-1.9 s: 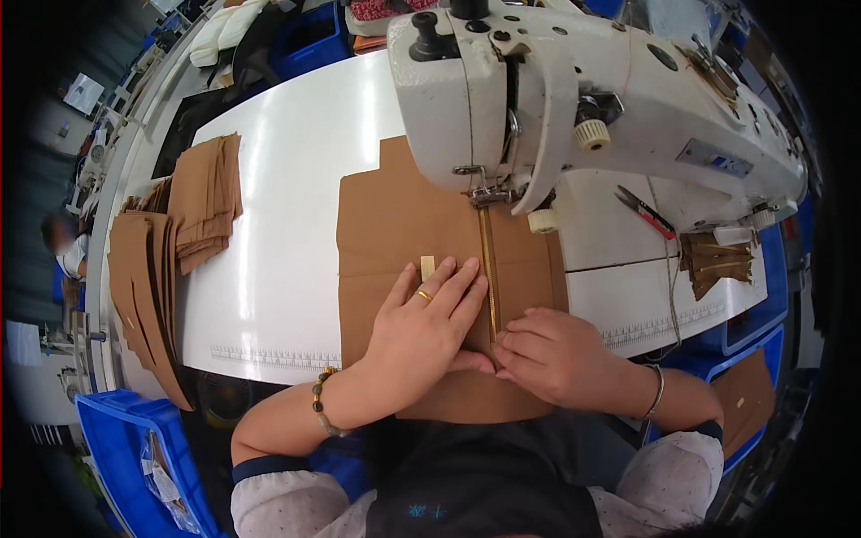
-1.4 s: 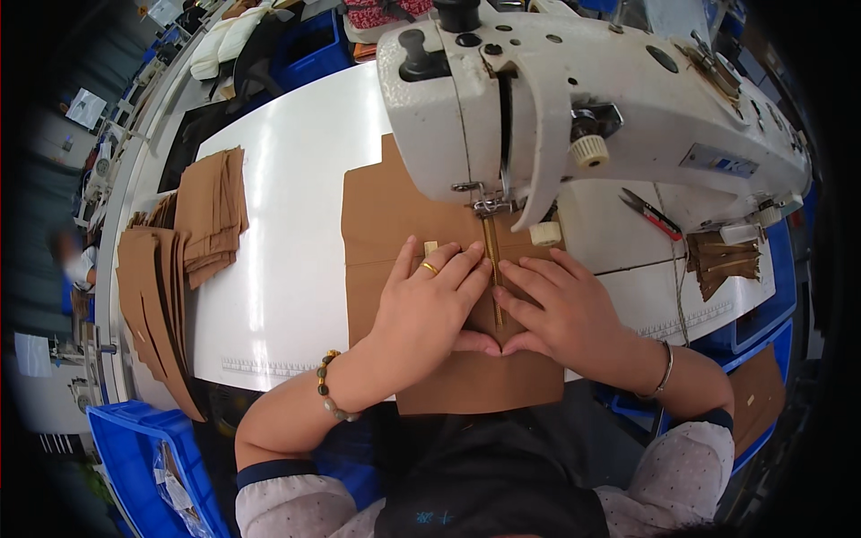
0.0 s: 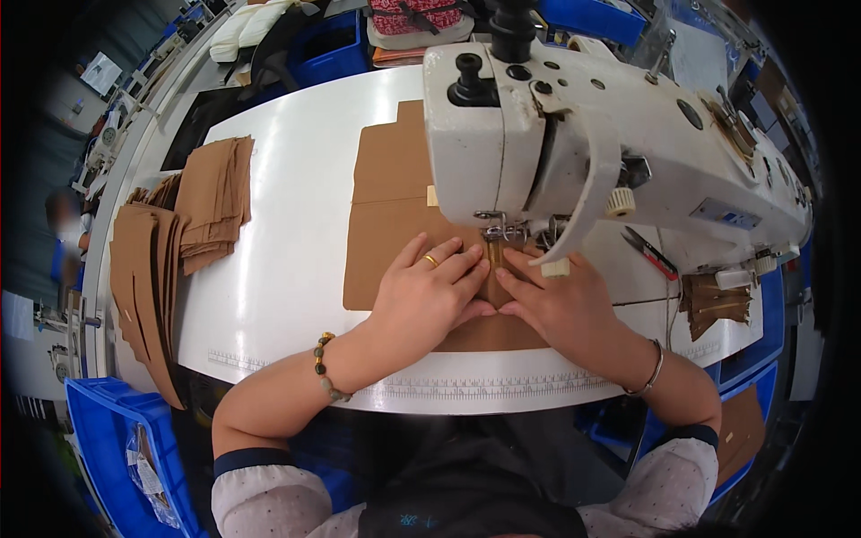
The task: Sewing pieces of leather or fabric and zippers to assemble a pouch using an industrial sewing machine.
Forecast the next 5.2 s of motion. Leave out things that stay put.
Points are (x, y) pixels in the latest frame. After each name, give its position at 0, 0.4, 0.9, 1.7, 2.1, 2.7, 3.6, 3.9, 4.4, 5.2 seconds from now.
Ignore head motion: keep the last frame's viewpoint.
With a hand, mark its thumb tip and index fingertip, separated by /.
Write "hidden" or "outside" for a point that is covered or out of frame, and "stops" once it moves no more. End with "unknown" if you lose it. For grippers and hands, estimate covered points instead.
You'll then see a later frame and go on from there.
brown fabric panel with brass zipper: (455, 221) (453, 212) (447, 210) (448, 206) (448, 204) (547, 254) (555, 267) (553, 263) (556, 262) (576, 268)
left hand: (486, 312)/(480, 267) (490, 310)/(478, 262) (491, 310)/(482, 259) (490, 298)/(480, 250) (490, 297)/(479, 249) (476, 310)/(476, 264) (458, 293)/(470, 267) (463, 287)/(472, 263) (491, 277)/(510, 247) (485, 306)/(510, 268)
right hand: (507, 319)/(504, 278) (507, 306)/(501, 266) (520, 289)/(517, 257) (504, 297)/(501, 259) (507, 287)/(506, 257) (503, 324)/(513, 296) (803, 192)/(795, 193) (797, 243)/(790, 234) (803, 232)/(796, 227) (598, 287)/(605, 249)

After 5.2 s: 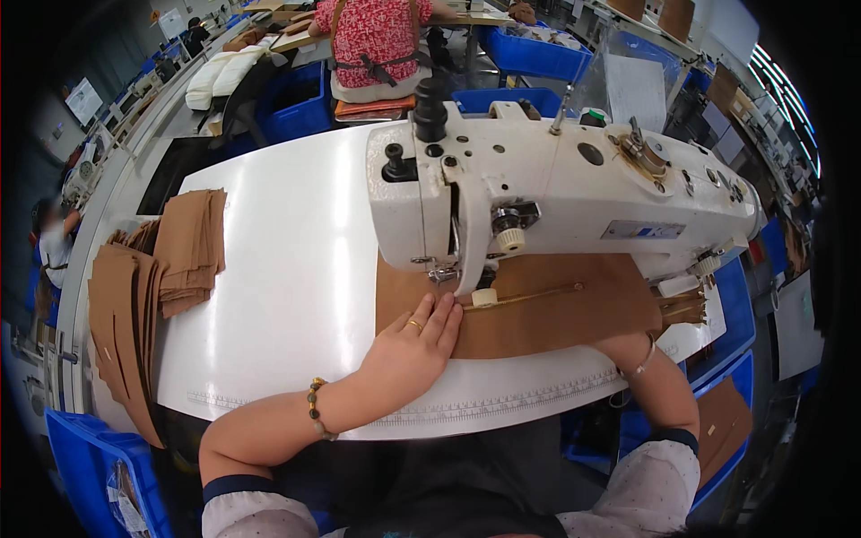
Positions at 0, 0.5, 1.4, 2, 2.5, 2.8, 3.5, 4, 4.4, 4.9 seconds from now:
brown fabric panel with brass zipper: (518, 299) (504, 286) (453, 265) (449, 270) (463, 276) (469, 278) (468, 275) (459, 272) stops
left hand: (438, 340)/(458, 304) (413, 320)/(432, 311) (417, 229)/(420, 204) (429, 231)/(435, 223) (408, 319)/(413, 287) (437, 343)/(434, 301) (448, 333)/(444, 290) stops
right hand: (540, 314)/(545, 279) (491, 343)/(489, 312) (482, 318)/(461, 288) (476, 337)/(462, 297) (462, 370)/(457, 299) (470, 365)/(465, 293) (774, 166)/(767, 157) (773, 214)/(774, 210) (774, 200)/(766, 201) (772, 217)/(763, 212)

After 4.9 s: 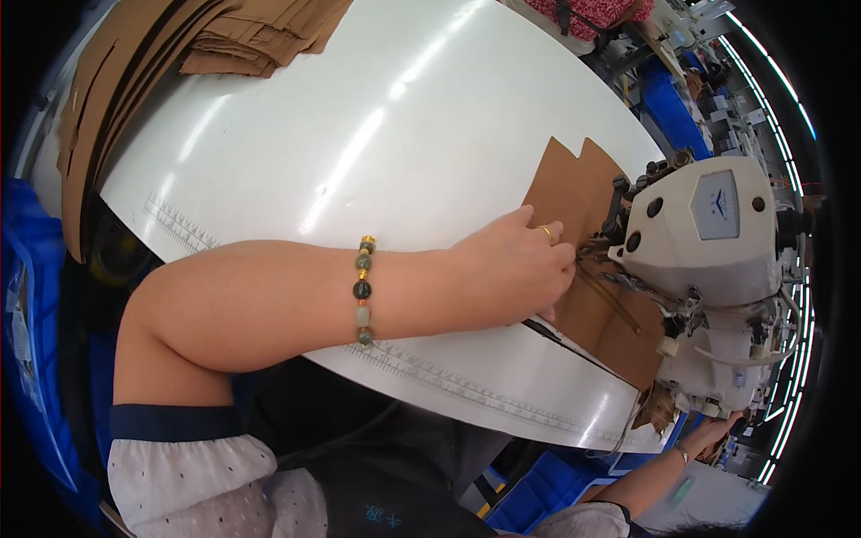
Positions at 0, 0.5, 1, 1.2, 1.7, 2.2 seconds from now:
brown fabric panel with brass zipper: (593, 266) (586, 286) (594, 308) stops
left hand: (544, 315)/(557, 269) (526, 309)/(557, 264) (516, 304)/(539, 265) (517, 305)/(542, 266) (523, 302)/(545, 262) (522, 294)/(544, 264)
right hand: (740, 411)/(736, 400) (655, 382)/(662, 374) (559, 303)/(564, 299) (560, 304)/(563, 299) (559, 300)/(569, 291) (556, 297)/(569, 283)

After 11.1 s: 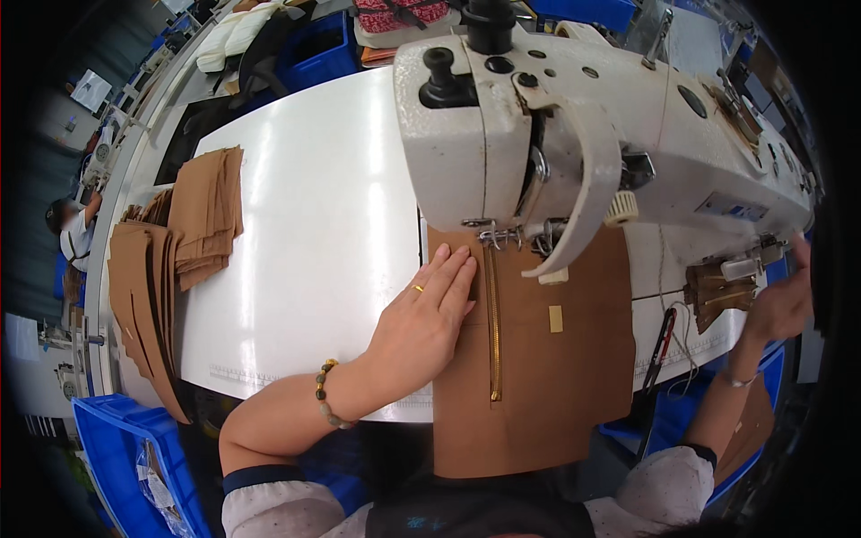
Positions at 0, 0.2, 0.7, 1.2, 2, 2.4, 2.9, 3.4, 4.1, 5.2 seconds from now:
brown fabric panel with brass zipper: (527, 343) (527, 342) (528, 347) (529, 349) (528, 346) (531, 345) (531, 340) (530, 333) (530, 309) (545, 311)
left hand: (468, 305)/(467, 260) (459, 303)/(469, 260) (466, 313)/(472, 262) (480, 324)/(474, 263) (489, 336)/(483, 261) (487, 331)/(480, 260) (487, 328)/(480, 255) (487, 325)/(480, 254) (452, 401)/(454, 390) (490, 404)/(486, 392)

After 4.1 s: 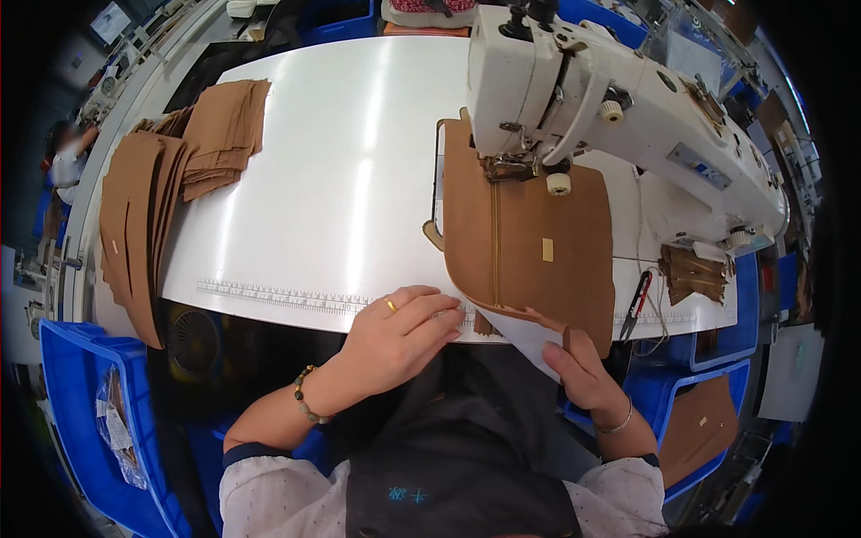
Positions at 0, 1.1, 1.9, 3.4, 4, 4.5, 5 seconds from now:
brown fabric panel with brass zipper: (527, 242) (540, 248) (558, 250) (519, 271) stops
left hand: (447, 327)/(453, 311) (481, 336)/(479, 323) (490, 337)/(484, 325) (449, 380)/(468, 349) (441, 310)/(447, 264) (465, 342)/(473, 258) (468, 343)/(477, 258)
right hand: (543, 350)/(517, 318) (634, 281)/(628, 278) (587, 316)/(580, 303) (502, 359)/(485, 323) (492, 365)/(487, 326) (492, 336)/(500, 266) (498, 341)/(501, 266)

